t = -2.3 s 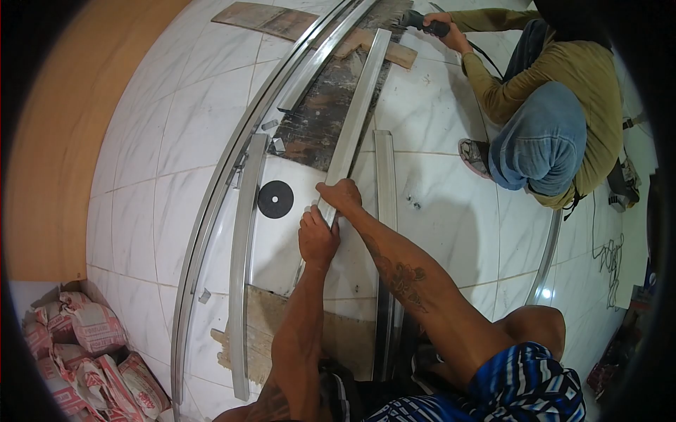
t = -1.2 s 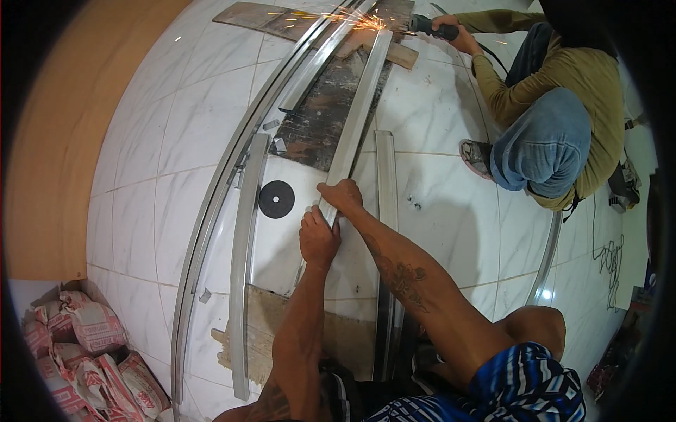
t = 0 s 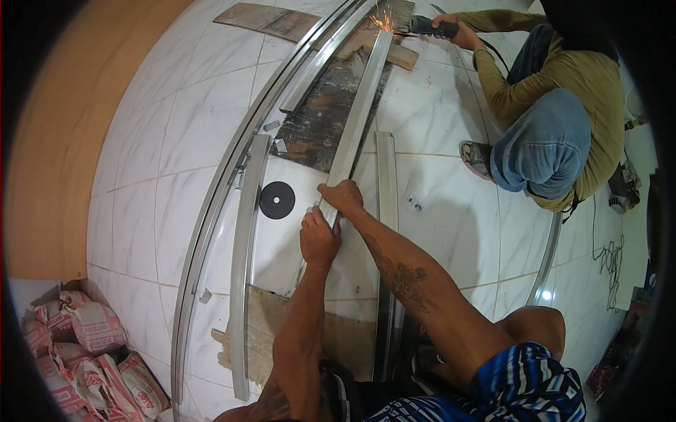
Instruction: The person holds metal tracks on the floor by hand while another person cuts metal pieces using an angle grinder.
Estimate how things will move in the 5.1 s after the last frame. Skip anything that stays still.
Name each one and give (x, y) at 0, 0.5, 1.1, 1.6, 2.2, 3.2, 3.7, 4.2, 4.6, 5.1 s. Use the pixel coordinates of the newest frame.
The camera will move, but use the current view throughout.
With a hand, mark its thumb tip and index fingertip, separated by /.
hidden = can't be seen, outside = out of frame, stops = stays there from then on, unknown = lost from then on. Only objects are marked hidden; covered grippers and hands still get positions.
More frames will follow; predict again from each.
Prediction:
left hand: (337, 221)/(316, 206) (337, 220)/(315, 206) (337, 221)/(317, 206) (339, 226)/(317, 209) (339, 227)/(317, 209) (334, 227)/(317, 211) (331, 229)/(317, 210) (342, 230)/(316, 212) (342, 226)/(330, 214) (342, 225)/(332, 213)

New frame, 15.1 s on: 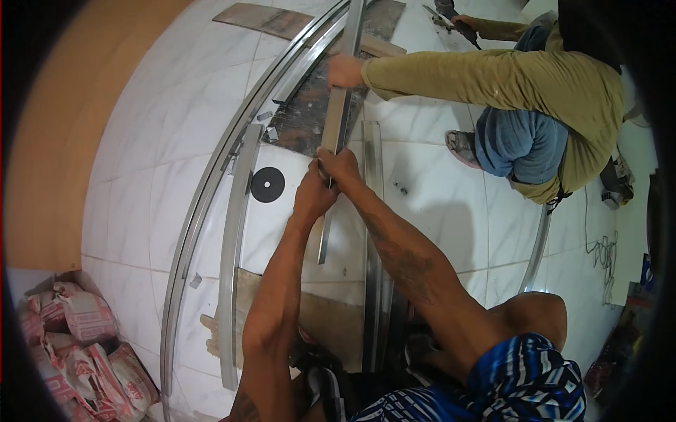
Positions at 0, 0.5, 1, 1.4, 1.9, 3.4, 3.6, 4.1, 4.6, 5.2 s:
silver metal track: (336, 121) (350, 25) (310, 119) (311, 133) (333, 127) (334, 122) (333, 123) (334, 116) (333, 124) (331, 128)
left hand: (340, 186)/(315, 160) (340, 124)/(328, 110) (307, 145)/(292, 126) (299, 205)/(272, 180) (312, 212)/(292, 199) (314, 212)/(294, 198) (313, 211)/(292, 197) (315, 202)/(294, 193) stops
right hand: (319, 152)/(331, 158) (353, 78)/(372, 69) (332, 162)/(330, 155) (352, 213)/(351, 210) (359, 209)/(359, 206) (319, 174)/(334, 185) (316, 176)/(335, 188) (305, 172)/(319, 181) (302, 174)/(319, 183) (301, 176)/(327, 176)

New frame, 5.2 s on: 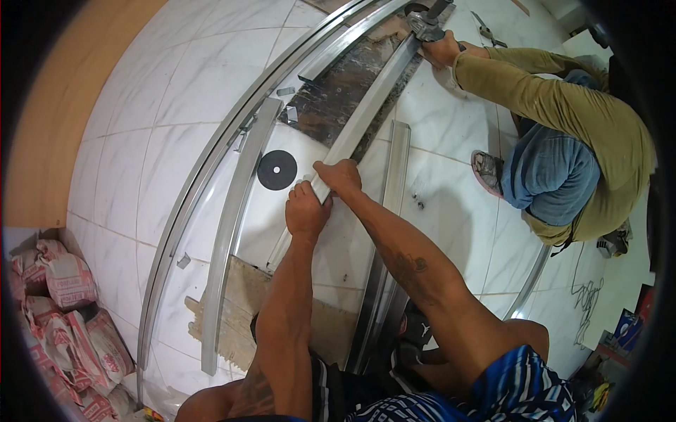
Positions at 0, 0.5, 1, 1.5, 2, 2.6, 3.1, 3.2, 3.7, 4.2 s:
right hand: (316, 167)/(344, 171) (315, 168)/(342, 171) (315, 168)/(342, 171) (316, 167)/(342, 171) (315, 167)/(339, 173) (318, 166)/(334, 174) (316, 166)/(337, 171) (317, 161)/(337, 168) (323, 153)/(333, 163) (323, 154)/(334, 164)

